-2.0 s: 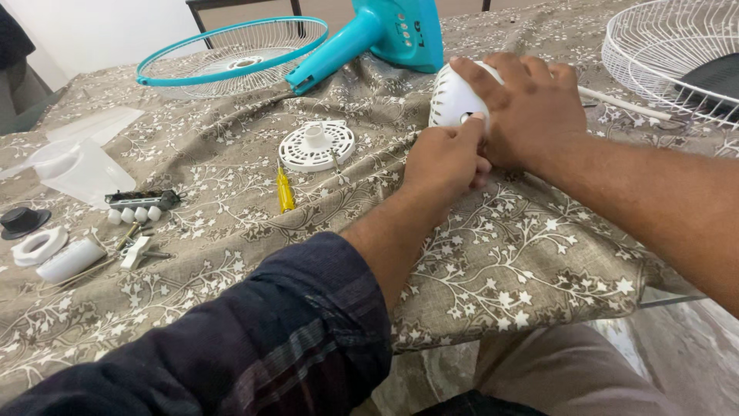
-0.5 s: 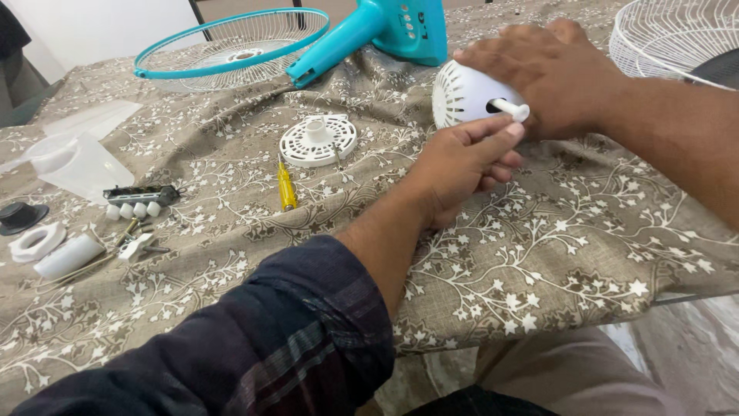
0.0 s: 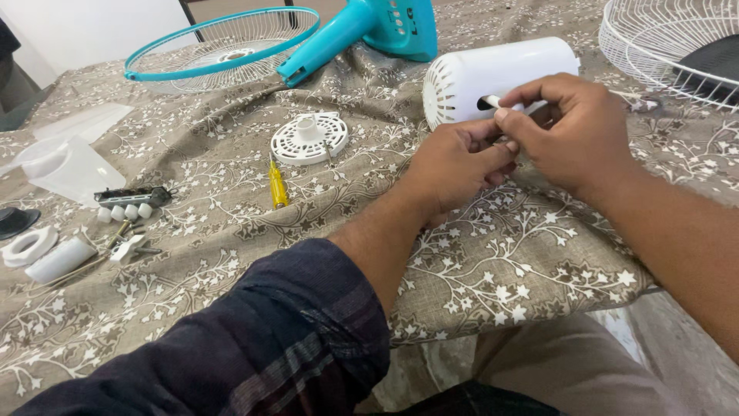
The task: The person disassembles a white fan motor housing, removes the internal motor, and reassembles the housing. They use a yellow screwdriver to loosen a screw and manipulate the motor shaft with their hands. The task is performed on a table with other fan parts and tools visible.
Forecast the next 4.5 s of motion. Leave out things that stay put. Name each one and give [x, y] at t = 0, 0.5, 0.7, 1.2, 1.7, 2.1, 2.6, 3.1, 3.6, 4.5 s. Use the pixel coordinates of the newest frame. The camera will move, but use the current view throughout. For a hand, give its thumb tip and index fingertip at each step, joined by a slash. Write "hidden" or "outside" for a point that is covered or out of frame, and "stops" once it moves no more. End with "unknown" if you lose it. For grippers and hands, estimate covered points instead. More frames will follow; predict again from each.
white fan motor housing: [501, 83] [511, 86] [512, 84] [514, 87] [517, 79] stops
yellow screwdriver: [277, 181] [277, 181] [277, 181] [277, 181] [277, 181] [276, 169] [560, 146] [583, 130] [572, 134] [573, 130]
white oscillation knob: [499, 104] [498, 121] [501, 117] [500, 114] [501, 101] [497, 97] [494, 93] [524, 105] [522, 105] [514, 103]
left hand: [517, 146]/[525, 140] [476, 132]/[492, 64] [473, 132]/[480, 67] [475, 140]/[482, 61] [299, 156]/[272, 139] [278, 129]/[247, 121] [519, 107]/[517, 120] [530, 99]/[551, 113] [532, 98]/[552, 110] [540, 96]/[532, 119]
right hand: [509, 118]/[511, 109] [502, 133]/[518, 136] [514, 121]/[526, 128] [520, 107]/[506, 116] [533, 91]/[514, 115] [582, 59]/[559, 93] [569, 139]/[557, 160] [576, 140]/[601, 126] [582, 113]/[566, 140] [556, 137]/[572, 114]

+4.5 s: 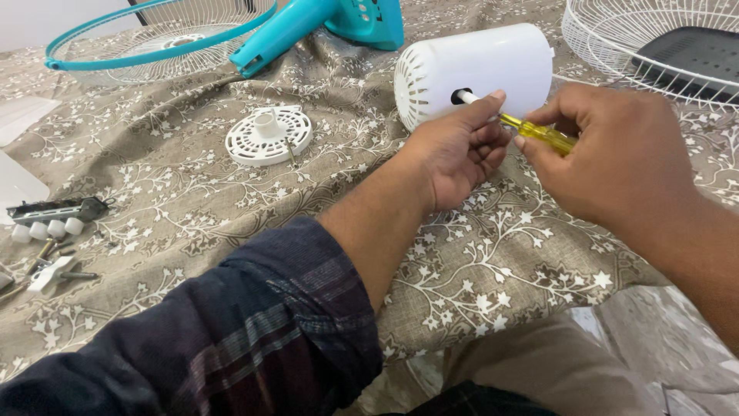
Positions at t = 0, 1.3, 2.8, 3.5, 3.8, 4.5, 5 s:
white fan motor housing: [475, 76] [475, 76] [475, 76] [475, 76] [475, 76] [475, 76] [471, 96]
yellow screwdriver: [533, 132] [525, 145] [539, 135] [572, 109] [554, 115] [289, 101] [194, 179]
white oscillation knob: [473, 101] [484, 102] [490, 101] [472, 104] [465, 102] [451, 103] [465, 108]
left hand: [500, 94]/[492, 118] [499, 103]/[506, 121] [502, 98]/[518, 108] [513, 96]/[507, 125] [502, 85]/[492, 126] [266, 95]/[281, 140] [196, 184]/[149, 179]
right hand: [517, 139]/[532, 114] [536, 126]/[514, 155] [536, 105]/[517, 137] [585, 111]/[596, 129] [565, 121]/[572, 138] [458, 81]/[470, 114] [475, 114]/[463, 124]

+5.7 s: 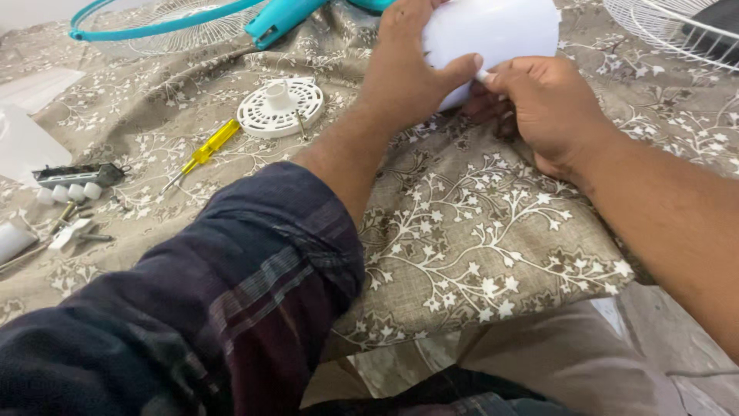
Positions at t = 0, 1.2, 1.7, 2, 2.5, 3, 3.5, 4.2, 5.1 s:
white fan motor housing: [485, 46] [486, 25] [482, 27] [484, 29] [487, 31] [484, 27] [483, 31] [484, 30] [471, 32]
white oscillation knob: [485, 76] [499, 74] [491, 74] [499, 76] [505, 72] [502, 72] [501, 72] [485, 61] [482, 62]
left hand: [472, 65]/outside [477, 61]/outside [476, 61]/outside [476, 61]/outside [480, 59]/outside [483, 59]/outside [481, 46]/outside [467, 32]/outside [475, 32]/outside
right hand: [488, 78]/[471, 94] [515, 72]/[514, 101] [515, 69]/[504, 95] [521, 70]/[505, 99] [543, 43]/[507, 102] [509, 94]/[518, 81] [511, 50]/[494, 74] [496, 53]/[479, 54] outside/[525, 60]

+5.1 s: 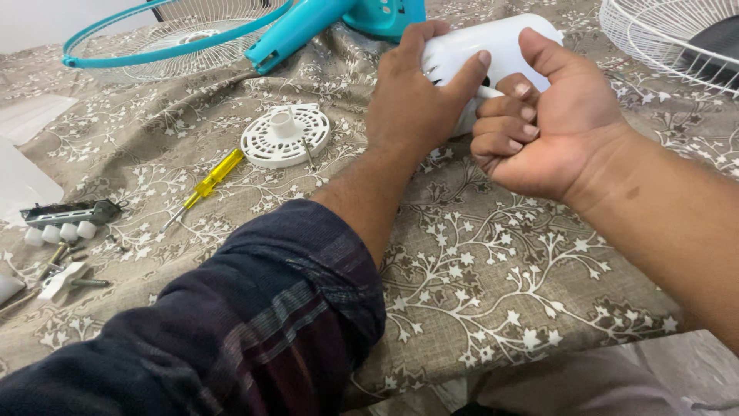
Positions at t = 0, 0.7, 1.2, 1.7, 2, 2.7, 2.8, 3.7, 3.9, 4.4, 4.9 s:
white fan motor housing: [487, 69] [494, 72] [500, 76] [500, 78] [506, 77] stops
white oscillation knob: [492, 94] [495, 104] [495, 105] [496, 109] [506, 111] [501, 109] [503, 107] stops
left hand: [485, 65]/[439, 30] [491, 77]/[452, 30] [495, 81]/[453, 36] [498, 85]/[459, 37] [498, 85]/[457, 36] [501, 86]/[459, 36] [500, 85]/[459, 36] [491, 87]/[450, 37] stops
right hand: [530, 35]/[535, 93] [520, 40]/[532, 100] [486, 126]/[510, 136] [496, 136]/[523, 144] [504, 120]/[534, 138] [492, 129]/[517, 135] [524, 153]/[529, 166] [524, 124]/[527, 115] [513, 96]/[518, 101] [507, 133]/[515, 119] [509, 117]/[524, 114]

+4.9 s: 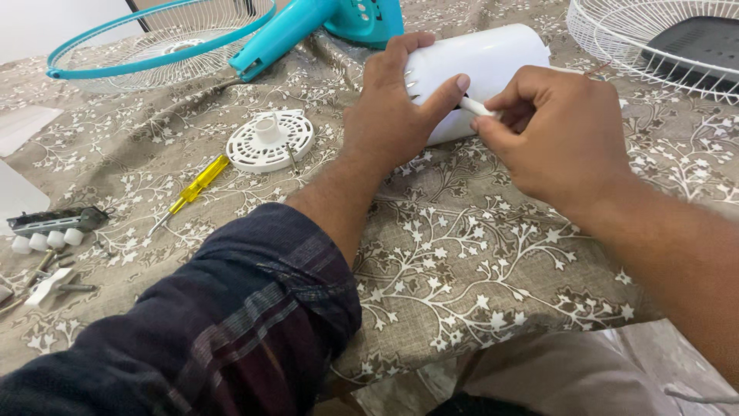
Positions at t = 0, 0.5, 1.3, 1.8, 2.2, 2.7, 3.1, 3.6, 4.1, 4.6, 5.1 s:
white oscillation knob: [478, 107] [478, 102] [473, 104] [477, 104] [479, 103] [477, 105] [470, 100] [478, 100] [477, 100] [467, 100] [462, 98]
left hand: [463, 87]/[424, 40] [465, 85]/[425, 38] [464, 86]/[424, 39] [459, 84]/[421, 37] [454, 75]/[422, 38] [452, 75]/[422, 40] stops
right hand: [481, 120]/[495, 117] [483, 115]/[500, 114] [486, 98]/[502, 129] [477, 119]/[502, 112] [499, 89]/[486, 129] [495, 79]/[483, 139] [489, 105]/[500, 144] [479, 114]/[506, 114] [478, 114]/[505, 120] [488, 110]/[505, 132] [484, 93]/[485, 128]

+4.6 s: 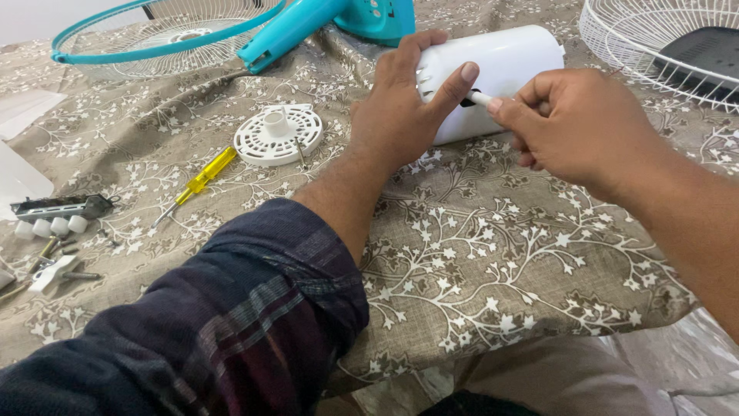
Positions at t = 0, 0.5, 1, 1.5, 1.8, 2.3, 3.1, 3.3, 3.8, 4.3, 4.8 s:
white fan motor housing: [490, 82] [485, 82] [487, 82] [483, 85] [481, 82] [470, 93] stops
white oscillation knob: [484, 101] [480, 98] [489, 102] [482, 104] [482, 96] [467, 117] [453, 121] stops
left hand: [470, 77]/[438, 37] [467, 77]/[434, 36] [464, 77]/[432, 36] [462, 74]/[427, 37] [435, 37]/[406, 53] [477, 104]/[498, 110] [481, 117]/[493, 129] [462, 125]/[482, 132] [459, 129]/[482, 129] stops
right hand: [506, 111]/[521, 134] [503, 93]/[501, 129] [537, 82]/[494, 140] [504, 102]/[488, 129] [531, 100]/[551, 58] [487, 120]/[467, 44] [478, 130]/[479, 58] [479, 124]/[482, 58] stops

